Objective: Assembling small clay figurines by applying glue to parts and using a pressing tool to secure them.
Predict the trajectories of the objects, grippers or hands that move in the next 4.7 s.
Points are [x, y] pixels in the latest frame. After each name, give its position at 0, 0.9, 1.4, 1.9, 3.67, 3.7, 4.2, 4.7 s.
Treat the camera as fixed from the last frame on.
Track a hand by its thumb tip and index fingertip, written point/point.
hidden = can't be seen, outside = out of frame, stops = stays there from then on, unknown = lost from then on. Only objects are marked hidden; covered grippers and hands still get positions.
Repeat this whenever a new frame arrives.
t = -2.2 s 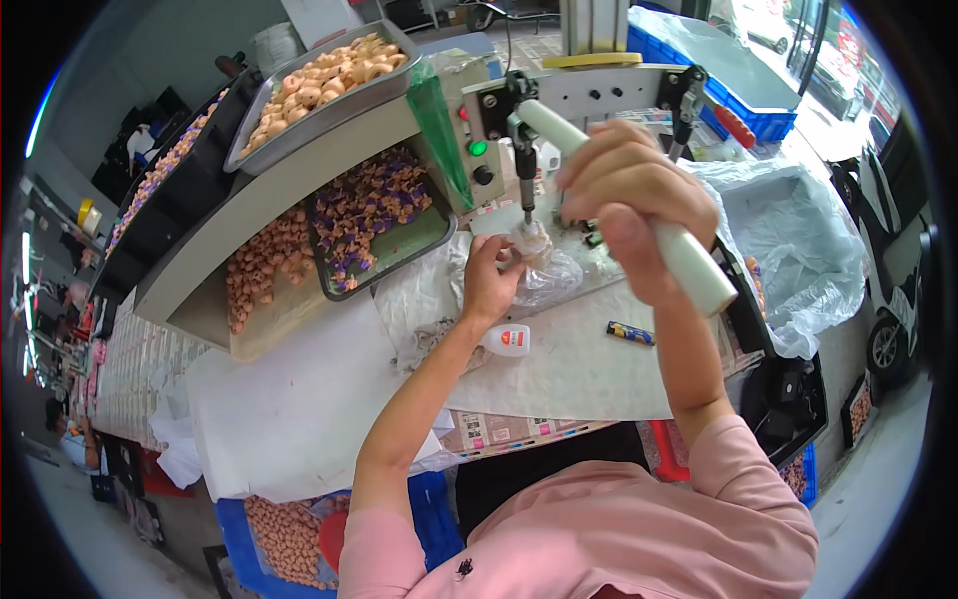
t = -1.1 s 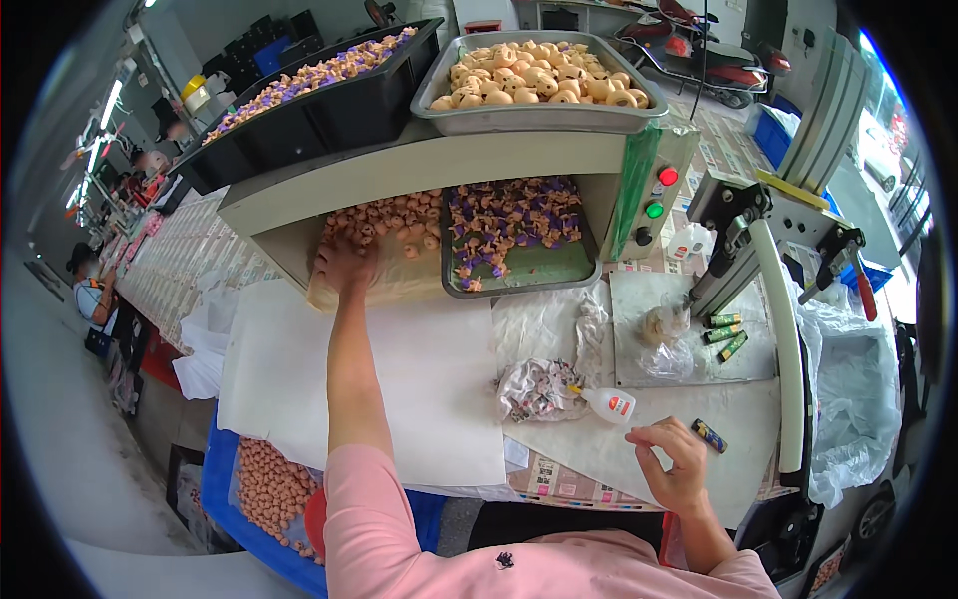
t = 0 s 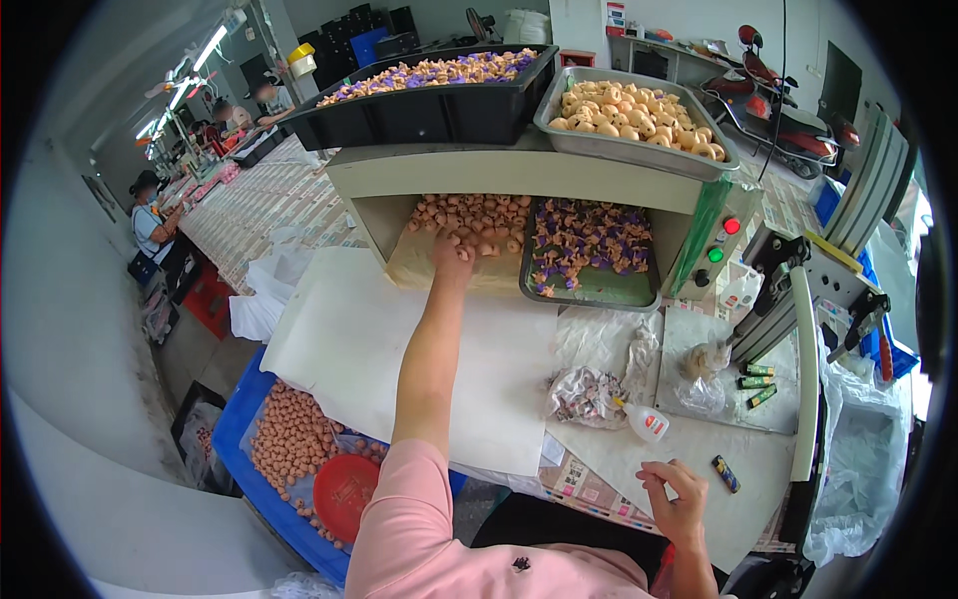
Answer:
white glue bottle with yellow tip: [647, 422] [651, 416] [677, 437] [696, 482] [685, 488] stops
peach figurine head: hidden [651, 386] [708, 432] [679, 442] stops
peach figurine head: hidden [643, 406] [657, 434] [667, 455] hidden hidden hidden hidden
peach figurine head: hidden [631, 414] [647, 443] [658, 465] stops
left hand: [461, 230]/[461, 231] [640, 385]/[652, 367] [701, 432]/[705, 418] [670, 438]/[677, 431] stops
right hand: [653, 477]/[648, 469] [710, 415]/[716, 400] [749, 441]/[755, 423] [726, 464]/[734, 456] [714, 463]/[726, 455] stops

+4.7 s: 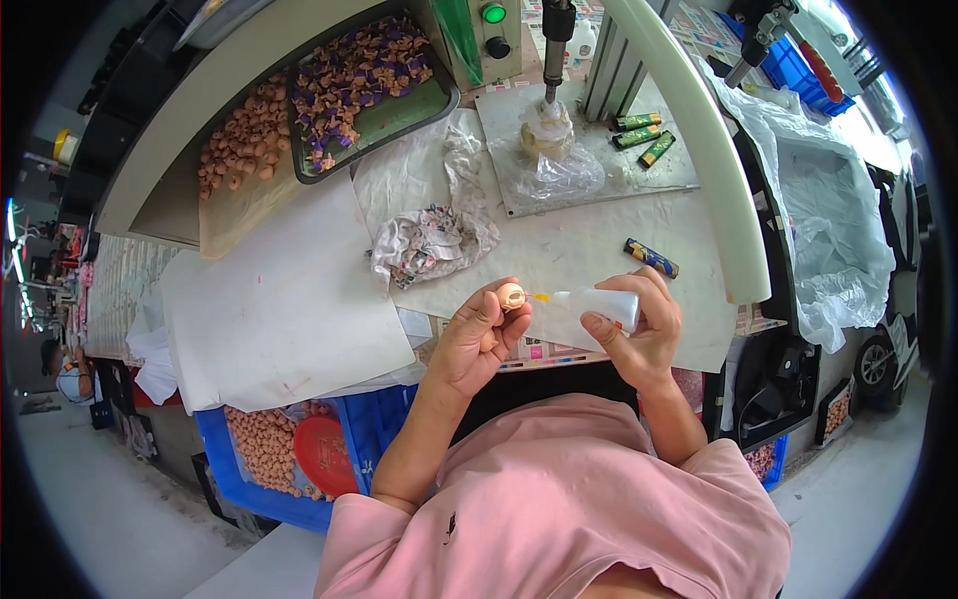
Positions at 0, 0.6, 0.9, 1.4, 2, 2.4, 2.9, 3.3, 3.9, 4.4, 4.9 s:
white glue bottle with yellow tip: [602, 308] [525, 241] [507, 237] stops
assembled peach and purple figurine: hidden hidden hidden hidden hidden hidden hidden hidden [543, 120] [830, 187] hidden
peach figurine head: [510, 297] [430, 330] [362, 350] [307, 394] [347, 322] [398, 329] [417, 325] [405, 302] [387, 288] [449, 179] [547, 133]
peach figurine head: [486, 341] [406, 389] [370, 408] [309, 441] [332, 342] [373, 343] [389, 333] hidden hidden hidden hidden
purple and peach figurine body: hidden hidden hidden hidden [355, 304] [399, 322] [426, 313] [414, 283] [382, 264] [438, 155] [528, 126]
left hand: [486, 295]/[510, 283] [404, 337]/[432, 311] [339, 356]/[368, 334] [284, 400]/[311, 373] [331, 335]/[349, 303] [387, 337]/[401, 313] [407, 328]/[418, 315] [389, 304]/[407, 296] [374, 295]/[388, 272] [443, 184]/[453, 174] [548, 136]/[532, 121]
right hand: [581, 320]/[603, 292] [486, 266]/[502, 241] [420, 253]/[424, 230] [297, 157]/[278, 161] [357, 316]/[352, 290] [407, 332]/[397, 310] [431, 325]/[421, 302] outside [596, 111]/[600, 91] [817, 186]/[821, 175] [782, 161]/[782, 140]

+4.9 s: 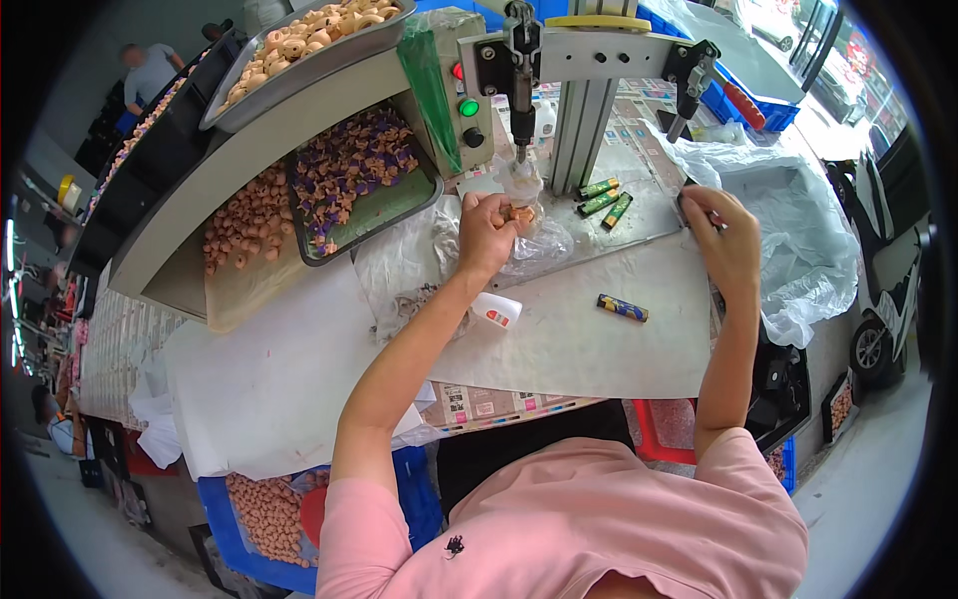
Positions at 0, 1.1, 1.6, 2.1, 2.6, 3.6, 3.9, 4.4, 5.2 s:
white glue bottle with yellow tip: [495, 310] [495, 310] [533, 301] [547, 336] [544, 338] [550, 346] [541, 334] [525, 315] [502, 308]
peach figurine head: hidden [445, 272] [427, 359] [447, 356] [453, 356] [455, 355] [455, 354] [437, 361] [361, 405]
left hand: [523, 219]/[510, 208] [446, 278]/[455, 254] [412, 367]/[430, 345] [437, 363]/[446, 342] [443, 362]/[452, 342] [451, 367]/[449, 341] [453, 366]/[451, 340] [432, 374]/[431, 345] [353, 423]/[354, 387]
right hand: [696, 205]/[695, 189] [515, 291]/[520, 258] [504, 335]/[514, 305] [492, 365]/[509, 335] [492, 362]/[507, 333] [498, 366]/[514, 339] unknown

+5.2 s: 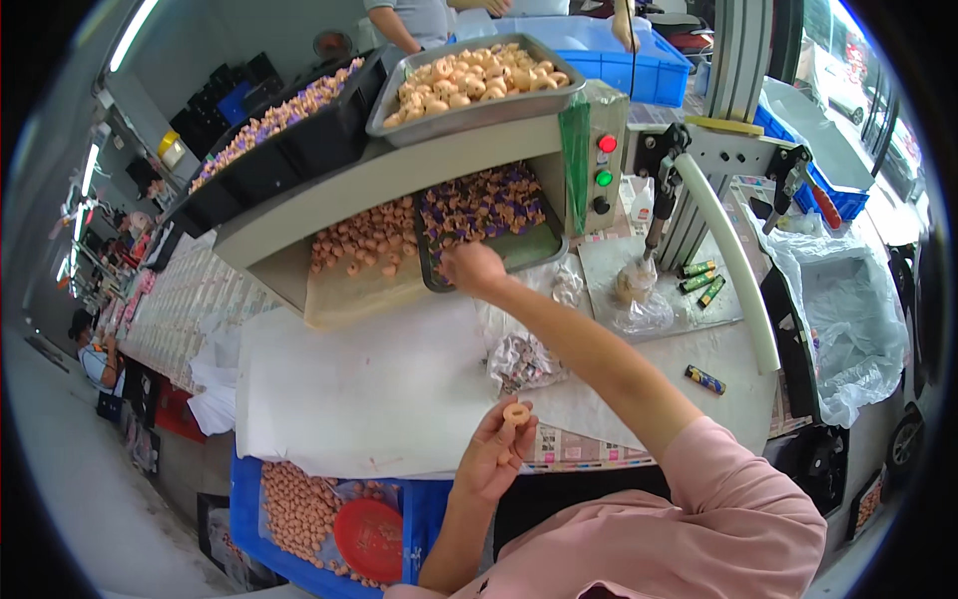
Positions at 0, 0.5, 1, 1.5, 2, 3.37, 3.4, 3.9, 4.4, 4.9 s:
white press lever handle: [733, 255] [733, 255] [733, 255] [733, 255] [733, 255] [733, 255] [733, 255] [733, 255] [733, 255] [765, 263]
peach figurine head: hidden hidden hidden hidden hidden [754, 285] [776, 282] hidden hidden hidden
peach figurine head: [516, 413] [500, 398] [583, 388] [605, 392] [611, 393] [615, 354] [617, 349] [664, 281] [667, 285] hidden
purple and peach figurine body: hidden hidden hidden hidden hidden [764, 281] [786, 280] hidden hidden hidden
purple and peach figurine body: hidden [494, 277] [600, 376] [620, 383] [625, 382] [611, 340] [611, 335] [657, 271] hidden hidden
left hand: [508, 427]/[511, 397] [489, 408]/[495, 384] [576, 392]/[582, 375] [601, 395]/[603, 386] [607, 395]/[610, 385] [613, 357]/[615, 345] [614, 352]/[615, 340] [666, 285]/[658, 278] [666, 291]/[656, 277] [649, 298]/[641, 279]
right hand: [454, 271]/[454, 270] [494, 291]/[489, 280] [600, 384]/[594, 366] [622, 393]/[618, 376] [631, 389]/[625, 369] [754, 291]/[752, 284] [781, 289]/[781, 282] [819, 319]/[822, 312] [747, 184]/[754, 159] [779, 270]/[771, 242]

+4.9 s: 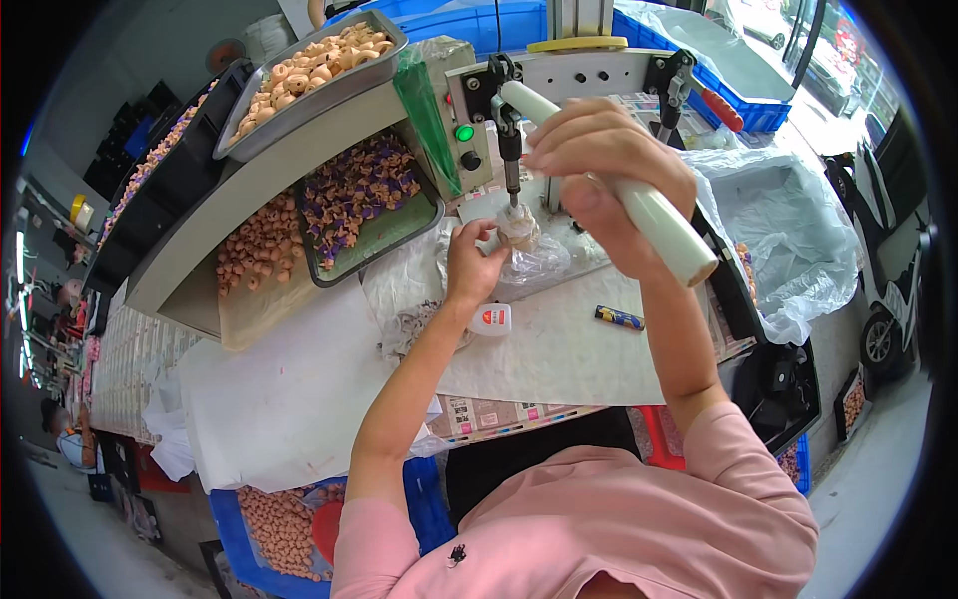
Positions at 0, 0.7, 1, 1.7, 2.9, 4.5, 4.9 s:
white press lever handle: [606, 177] [581, 187] stops
white glue bottle with yellow tip: [489, 319] [484, 320] [505, 327] [531, 354] [535, 362] [538, 357] [539, 348]
peach figurine head: hidden [430, 359] [426, 375] [446, 368] [449, 367] [441, 368] [435, 367]
left hand: [503, 248]/[491, 230] [423, 364]/[428, 338] [421, 382]/[423, 360] [441, 378]/[443, 357] [448, 381]/[441, 358] [440, 381]/[432, 358] [433, 381]/[428, 358]
right hand: [552, 182]/[542, 143] [468, 334]/[467, 313] [475, 352]/[477, 324] [477, 382]/[489, 353] [484, 383]/[496, 357] [483, 376]/[499, 353] [482, 367]/[496, 346]

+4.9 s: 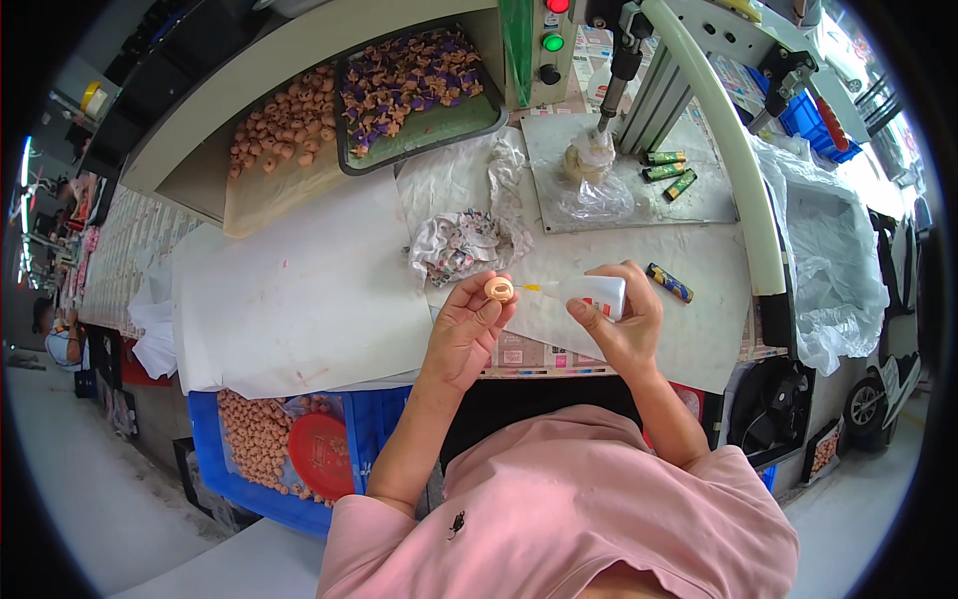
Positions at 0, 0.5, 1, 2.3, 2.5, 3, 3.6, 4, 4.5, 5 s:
white glue bottle with yellow tip: [593, 295] [528, 249] stops
peach figurine head: hidden hidden hidden hidden hidden hidden [642, 135] [674, 154] [833, 277] hidden
peach figurine head: [498, 289] [422, 301] [367, 320] [498, 289] [502, 295] [515, 265] [503, 255] [545, 204] [614, 147] [631, 156]
purple and peach figurine body: hidden hidden hidden hidden hidden hidden [659, 134] [694, 165] [841, 278] hidden
purple and peach figurine body: hidden hidden hidden [522, 287] [526, 293] [523, 245] [494, 235] [533, 183] [606, 131] [618, 149]
left hand: [494, 306]/[491, 275] [408, 310]/[420, 285] [350, 333]/[366, 305] [486, 296]/[498, 273] [494, 301]/[504, 279] [509, 268]/[515, 257] [496, 263]/[501, 241] [539, 207]/[547, 191] [617, 150]/[609, 147] [631, 163]/[621, 146]
right hand: [569, 302]/[590, 281] [502, 254]/[517, 232] [425, 98]/[420, 90] [531, 295]/[516, 275] [533, 303]/[521, 284] [642, 175]/[633, 141] [726, 59]/[726, 36] [684, 170]/[684, 153] [836, 274]/[839, 266] [797, 96]/[803, 67]

